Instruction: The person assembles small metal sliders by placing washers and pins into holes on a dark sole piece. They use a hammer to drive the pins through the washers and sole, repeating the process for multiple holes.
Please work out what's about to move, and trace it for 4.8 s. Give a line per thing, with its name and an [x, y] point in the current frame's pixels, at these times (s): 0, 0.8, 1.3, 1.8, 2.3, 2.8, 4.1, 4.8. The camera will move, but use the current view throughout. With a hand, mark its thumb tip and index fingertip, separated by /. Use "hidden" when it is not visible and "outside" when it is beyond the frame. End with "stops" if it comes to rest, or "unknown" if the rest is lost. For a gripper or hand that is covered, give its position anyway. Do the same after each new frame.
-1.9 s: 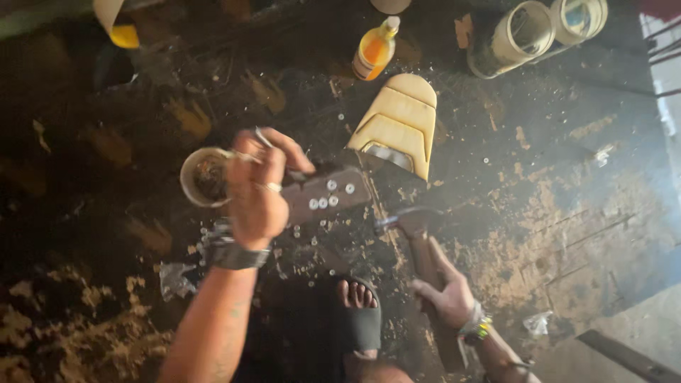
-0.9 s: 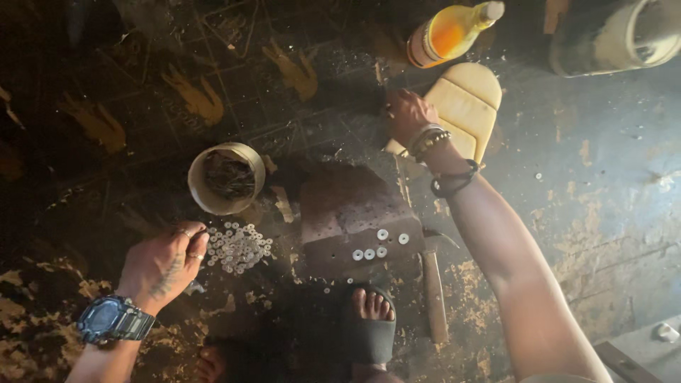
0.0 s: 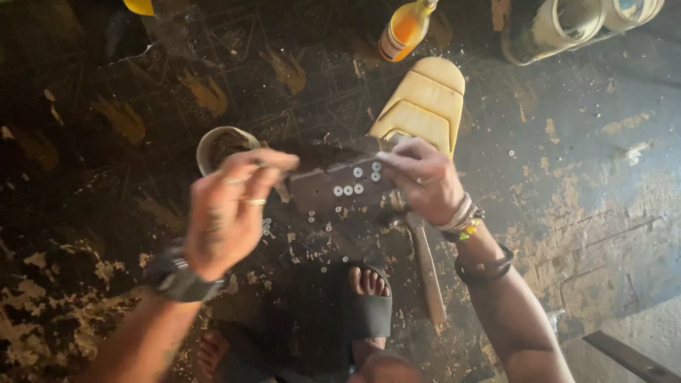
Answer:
claw hammer: [424, 261] [421, 258] [426, 256] [428, 263] [498, 237] [549, 231] [637, 243] [435, 243]
small dark metal punch: [289, 167] [359, 148] [381, 156] [376, 174] [390, 171] [394, 161] [405, 159] hidden
left hand: [270, 166]/[283, 155] [360, 159]/[364, 142] [373, 168]/[384, 156] [367, 186]/[376, 171] [377, 180]/[390, 162] [380, 175]/[394, 160] [395, 172]/[406, 153] [413, 155]/[415, 141]
right hand: [388, 173]/[382, 157] [418, 277]/[426, 267] [415, 264]/[433, 242] [416, 270]/[431, 252] [501, 268]/[520, 227] [513, 261]/[544, 200] [501, 251]/[526, 188] [430, 247]/[443, 219]

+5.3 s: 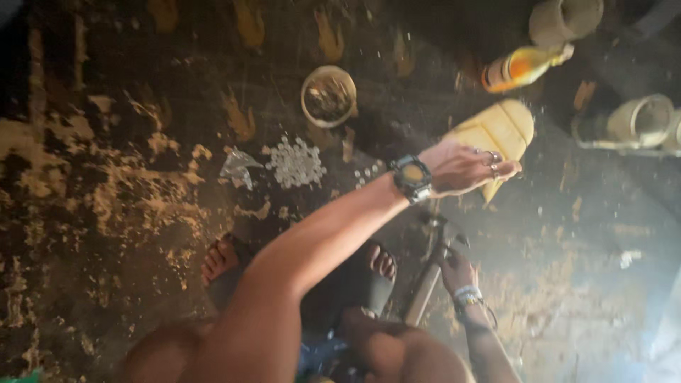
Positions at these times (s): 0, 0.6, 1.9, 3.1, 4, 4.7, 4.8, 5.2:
claw hammer: [432, 271] [442, 258] [442, 258] [500, 241] [450, 287] [438, 280] stops
left hand: [489, 169]/[517, 163] [348, 283]/[333, 280] [371, 269]/[363, 269] [458, 168]/[477, 150] [378, 257]/[372, 253] [345, 197]/[357, 188] [350, 192]/[365, 178] [329, 204]/[345, 183]
right hand: [437, 256]/[447, 246] [383, 298]/[360, 284] [390, 292]/[390, 285] [487, 269]/[511, 228] [435, 284]/[461, 277] [394, 240]/[405, 227] [387, 230]/[391, 220] [373, 217]/[372, 197]

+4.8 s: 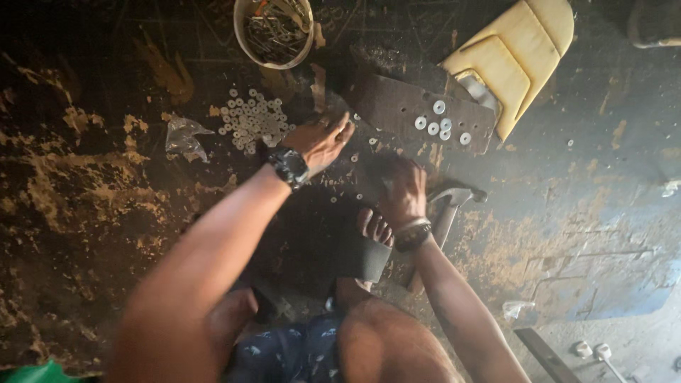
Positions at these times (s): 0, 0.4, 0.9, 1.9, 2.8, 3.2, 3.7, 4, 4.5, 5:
handful of small washers: [359, 141] [359, 141] [332, 183] [335, 178] [360, 175] hidden hidden hidden hidden hidden
left hand: [332, 136]/[349, 117] [310, 154]/[325, 125] [330, 210]/[335, 196] [324, 164]/[331, 149] [368, 149]/[380, 161] [352, 173]/[339, 176] [356, 202]/[351, 191] [352, 190]/[348, 188] [358, 192]/[354, 193] [341, 177]/[338, 172]
right hand: [381, 177]/[385, 165] [364, 162]/[360, 139] [340, 155]/[330, 136] [355, 180]/[352, 171] [361, 192]/[366, 180] [373, 195]/[369, 184] [360, 199]/[360, 187] [361, 188]/[361, 173] [371, 176]/[378, 174] [372, 197]/[373, 188]

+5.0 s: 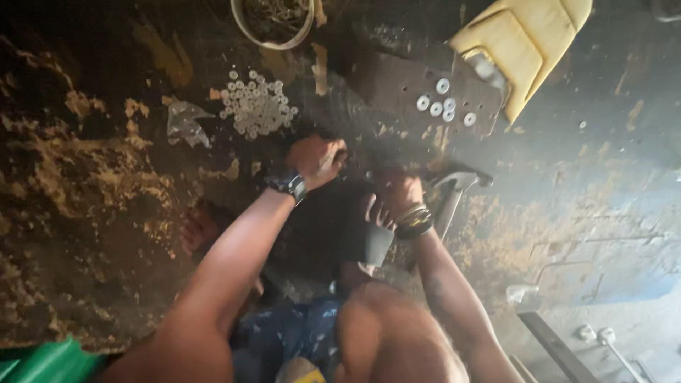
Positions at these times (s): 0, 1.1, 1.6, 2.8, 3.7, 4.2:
thin metal pin: hidden hidden hidden hidden [325, 146] [318, 164]
left hand: [345, 157]/[342, 152] [366, 124]/[367, 128] [370, 115]/[374, 133] [236, 22]/[230, 25] [248, 184]/[253, 166] [279, 156]/[299, 156]
right hand: [377, 178]/[378, 169] [378, 181]/[379, 167] [362, 152]/[365, 141] [343, 199]/[349, 197] [321, 155]/[315, 154] [324, 173]/[318, 166]

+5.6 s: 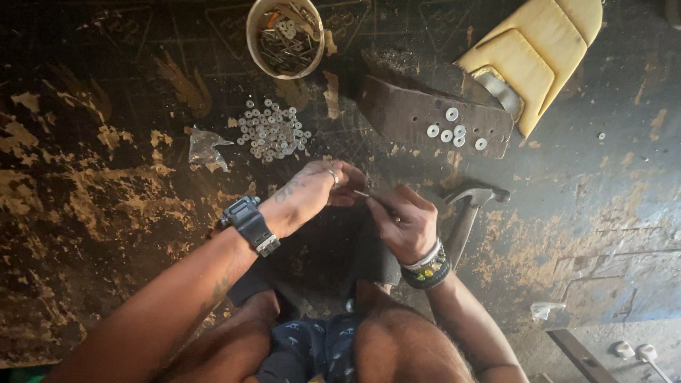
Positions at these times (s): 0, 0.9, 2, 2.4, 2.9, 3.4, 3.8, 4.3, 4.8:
thin metal pin: [363, 194] [359, 203] [357, 193] [354, 193] hidden hidden hidden [357, 204] [362, 211]
left hand: [342, 172]/[363, 181] [349, 197]/[366, 190] [349, 183]/[355, 186] [344, 185]/[349, 189] [353, 207]/[350, 205] [367, 210]/[368, 198] [356, 195]/[352, 192] [351, 212]/[355, 196] [356, 217]/[355, 204]
right hand: [374, 201]/[375, 193] [366, 207]/[366, 200] [364, 196]/[362, 195] [363, 196]/[360, 192] [363, 213]/[353, 215] [368, 216]/[355, 213] [363, 201]/[353, 209] [367, 205]/[360, 206] [371, 212]/[363, 214]

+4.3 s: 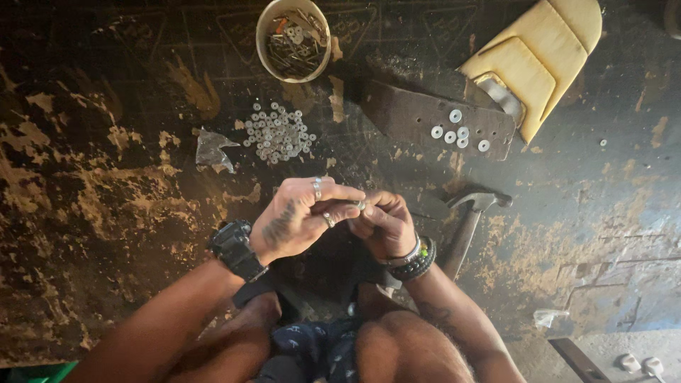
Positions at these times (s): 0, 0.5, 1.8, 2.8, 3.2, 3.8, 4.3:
thin metal pin: [361, 206] [366, 213] [363, 214] hidden hidden [364, 208] [395, 206]
left hand: [355, 213]/[360, 197] [361, 218]/[359, 204] [358, 222]/[347, 209] [350, 214]/[339, 209] [354, 216]/[331, 214] [348, 204]/[323, 204] [278, 176]/[294, 176]
right hand: [371, 207]/[364, 208] [375, 214]/[366, 216] [373, 219]/[371, 225] [363, 214]/[354, 223] [353, 225]/[345, 226] [374, 208]/[366, 212] [407, 206]/[404, 213]

